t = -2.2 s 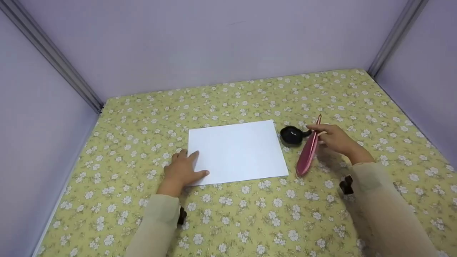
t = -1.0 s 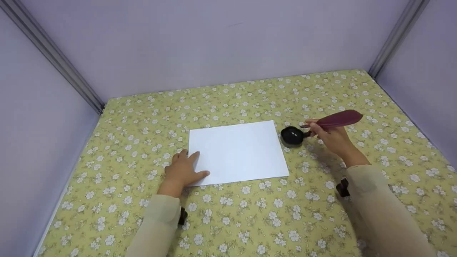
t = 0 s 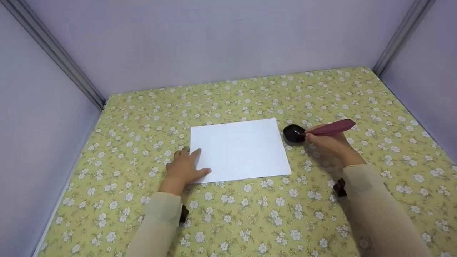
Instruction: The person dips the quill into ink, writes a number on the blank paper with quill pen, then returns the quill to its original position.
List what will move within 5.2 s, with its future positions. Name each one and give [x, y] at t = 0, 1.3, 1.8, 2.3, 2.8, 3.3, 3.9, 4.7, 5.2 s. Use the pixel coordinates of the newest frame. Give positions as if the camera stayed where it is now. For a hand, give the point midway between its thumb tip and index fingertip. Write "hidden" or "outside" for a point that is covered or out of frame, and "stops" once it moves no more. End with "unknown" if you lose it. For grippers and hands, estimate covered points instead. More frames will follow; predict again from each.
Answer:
dark red feather quill pen: [328, 129] [303, 123] [287, 124] [283, 125] [280, 128] [279, 130] [279, 134] [278, 139] [280, 142]
right hand: [305, 134] [282, 123] [268, 125] [266, 128] [262, 133] [259, 138] [259, 143] [259, 150] [261, 154]

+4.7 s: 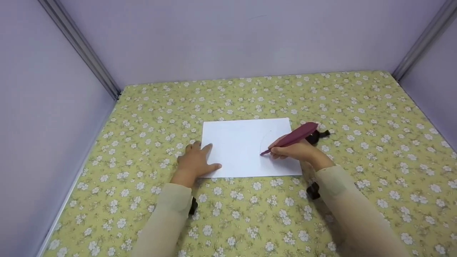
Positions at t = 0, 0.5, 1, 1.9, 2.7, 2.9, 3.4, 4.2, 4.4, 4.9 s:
dark red feather quill pen: [291, 138] [293, 142] [299, 144] [309, 144] [314, 139] [315, 138] [314, 136] [308, 133] [307, 132] [303, 132]
right hand: [271, 148] [273, 153] [278, 156] [288, 156] [293, 149] [293, 148] [291, 145] [286, 141] [285, 140] [282, 139]

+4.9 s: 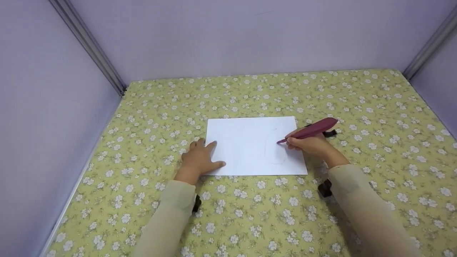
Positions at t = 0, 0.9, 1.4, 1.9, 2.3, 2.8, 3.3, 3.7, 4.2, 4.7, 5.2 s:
dark red feather quill pen: [309, 131] [302, 131] [298, 132] [297, 132] [297, 132] [308, 124] [320, 120] [327, 120] [340, 122] [352, 124] [361, 126]
right hand: [287, 138] [280, 138] [277, 140] [276, 142] [276, 141] [280, 126] [290, 115] [298, 112] [312, 113] [324, 115] [332, 117]

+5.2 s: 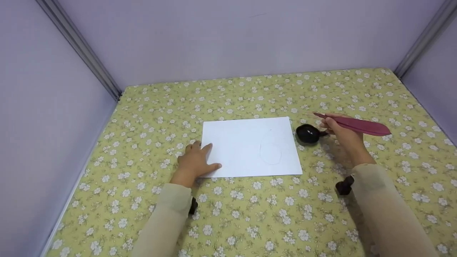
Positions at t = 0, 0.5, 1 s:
dark red feather quill pen: [353, 124] [358, 126] [346, 133]
right hand: [324, 116] [330, 119] [328, 130]

